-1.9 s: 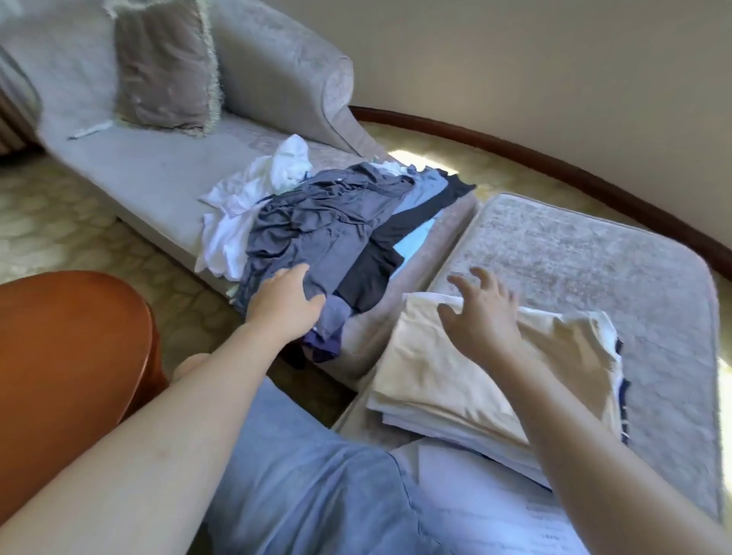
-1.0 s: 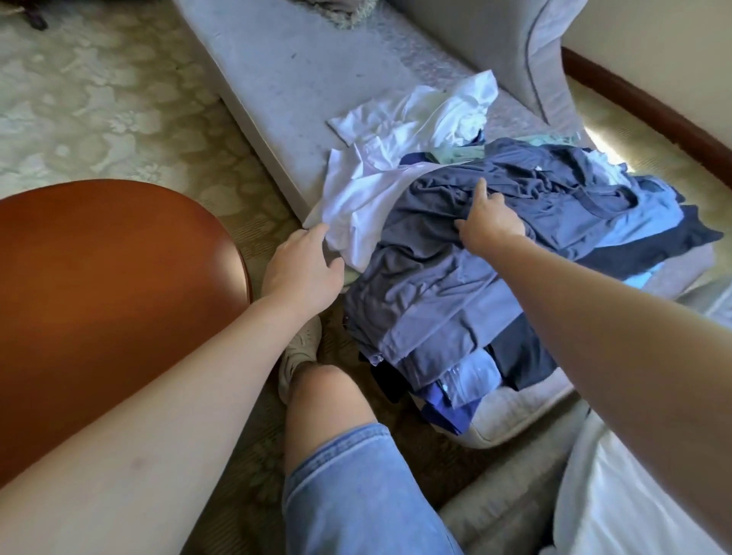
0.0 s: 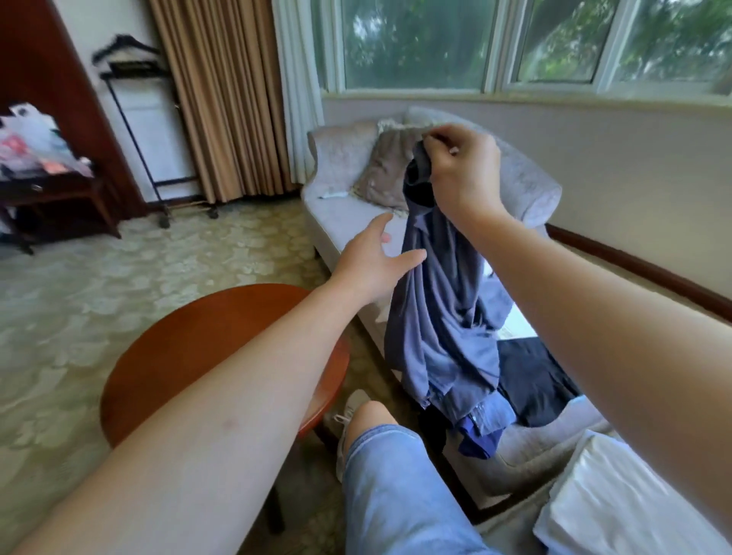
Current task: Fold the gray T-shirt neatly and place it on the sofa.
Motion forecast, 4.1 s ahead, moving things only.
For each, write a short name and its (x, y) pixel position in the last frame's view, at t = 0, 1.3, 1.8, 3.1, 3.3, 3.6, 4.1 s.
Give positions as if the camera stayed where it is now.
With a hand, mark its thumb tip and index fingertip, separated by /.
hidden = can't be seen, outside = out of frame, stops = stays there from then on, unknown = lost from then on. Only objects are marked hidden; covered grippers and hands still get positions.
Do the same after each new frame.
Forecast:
gray T-shirt: (446, 298) (216, 364) (229, 339) (241, 314) (239, 312) (251, 308) (222, 337)
left hand: (422, 244)/(388, 209) (166, 353)/(149, 329) (210, 396)/(187, 371) (158, 351)/(169, 362) (159, 351)/(170, 350) (209, 337)/(201, 330) (175, 329)/(186, 332)
right hand: (433, 140)/(419, 143) (226, 333)/(229, 342) (250, 360)/(248, 341) (209, 350)/(208, 355) (205, 335)/(207, 345) (203, 309)/(202, 318) (205, 298)/(203, 307)

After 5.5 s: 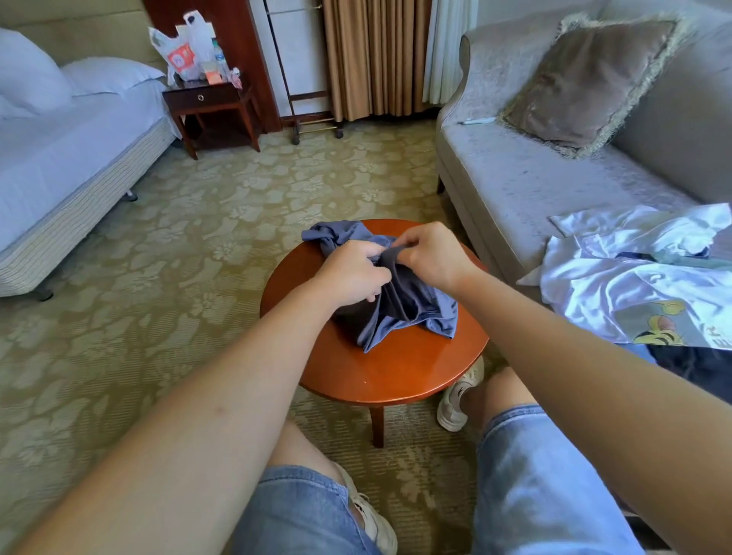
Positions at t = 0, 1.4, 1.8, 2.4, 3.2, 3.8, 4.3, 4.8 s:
gray T-shirt: (395, 295) (377, 285) (382, 289) (375, 285) (387, 241) (338, 63) (322, 37) (368, 224)
left hand: (381, 270)/(397, 256) (347, 250)/(356, 234) (363, 267)/(362, 278) (239, 276)/(250, 286) (166, 42)/(173, 36) unknown
right hand: (391, 254)/(392, 261) (412, 252)/(407, 256) (413, 259)/(410, 261) (502, 251)/(502, 254) outside outside outside (459, 51)/(444, 53)

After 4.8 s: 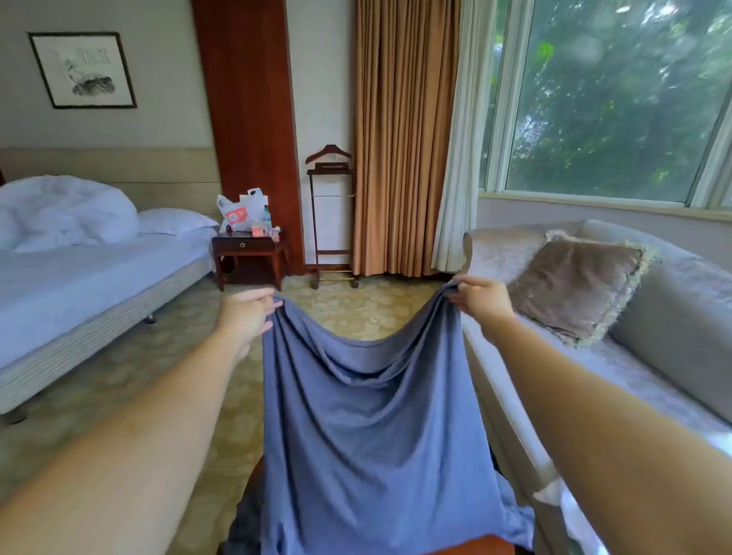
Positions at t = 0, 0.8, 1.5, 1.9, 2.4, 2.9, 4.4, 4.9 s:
gray T-shirt: (375, 435) (362, 424) (384, 552) (372, 530) (379, 522) (386, 537) (397, 539) (384, 553)
left hand: (269, 300)/(275, 292) (213, 365)/(223, 360) (315, 510)/(296, 509) (343, 491)/(324, 463) (354, 525)/(328, 488) outside/(339, 536) outside/(344, 524) (304, 531)/(283, 497)
right hand: (465, 291)/(452, 289) (549, 366)/(539, 350) (484, 494)/(490, 507) (390, 496)/(404, 464) (410, 533)/(425, 490) outside/(451, 536) outside/(429, 514) (361, 529)/(374, 494)

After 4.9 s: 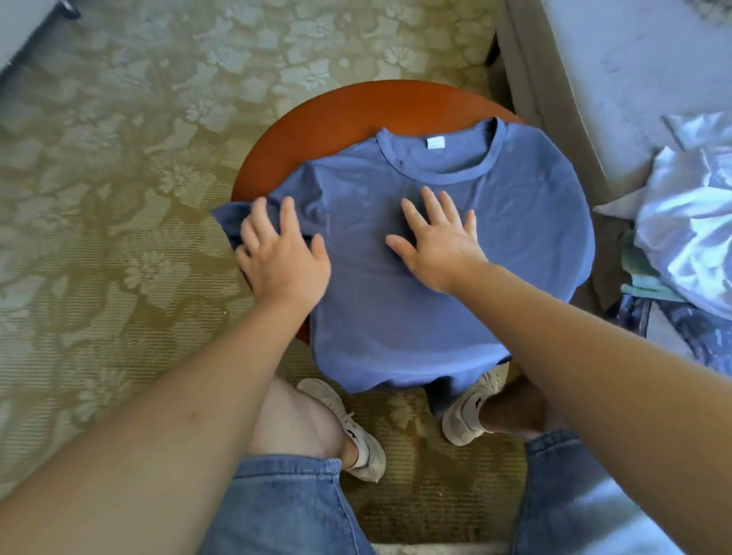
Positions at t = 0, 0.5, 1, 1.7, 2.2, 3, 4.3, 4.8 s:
gray T-shirt: (417, 257) (419, 253) (425, 251) (407, 246) (385, 246) (403, 247) (395, 249) (386, 245)
left hand: (316, 235)/(282, 199) (279, 200)/(228, 164) (258, 202)/(228, 165) (245, 200)/(220, 163) (194, 199)/(139, 169) (345, 210)/(313, 179) (411, 180)/(383, 141) (411, 181)/(372, 150)
right hand: (391, 234)/(406, 199) (365, 186)/(392, 159) (369, 190)/(393, 163) (334, 178)/(360, 151) (291, 181)/(318, 147) (384, 200)/(396, 172) (523, 150)/(546, 135) (498, 146)/(507, 115)

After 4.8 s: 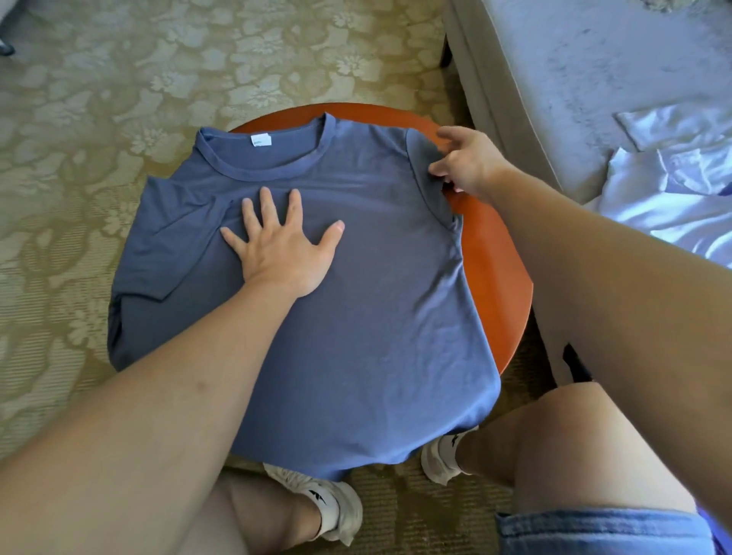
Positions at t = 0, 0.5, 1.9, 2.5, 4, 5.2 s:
gray T-shirt: (320, 292) (316, 308) (315, 298) (309, 293) (342, 287) (335, 285)
left hand: (336, 221)/(291, 187) (320, 234)/(276, 202) (322, 231)/(276, 195) (334, 226)/(293, 188) (397, 200)/(361, 170) (397, 196)/(362, 166)
right hand: (432, 170)/(440, 134) (420, 138)/(436, 133) (367, 192)/(394, 181) (403, 208)/(423, 178) (528, 206)/(506, 214) (550, 167)/(559, 129)

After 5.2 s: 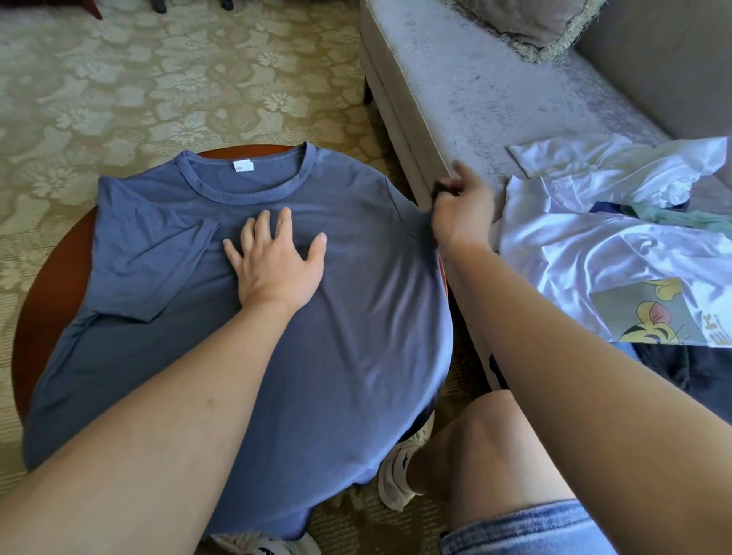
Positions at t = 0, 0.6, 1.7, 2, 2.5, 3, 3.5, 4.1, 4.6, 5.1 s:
gray T-shirt: (263, 326) (263, 334) (243, 363) (244, 338) (251, 286) (245, 301) (221, 396) (198, 426) (137, 546) outside
left hand: (317, 233)/(281, 206) (197, 277)/(154, 251) (37, 450)/outside (29, 328)/(48, 287) (109, 335)/(41, 316) (49, 437)/outside outside outside/(17, 499) outside unknown
right hand: (449, 199)/(454, 166) (330, 258)/(358, 225) (433, 360)/(454, 331) (422, 265)/(424, 226) (414, 280)/(448, 260) (461, 309)/(469, 278) (500, 392)/(477, 417) (441, 475)/(407, 443) (584, 357)/(525, 326) outside/(724, 441)

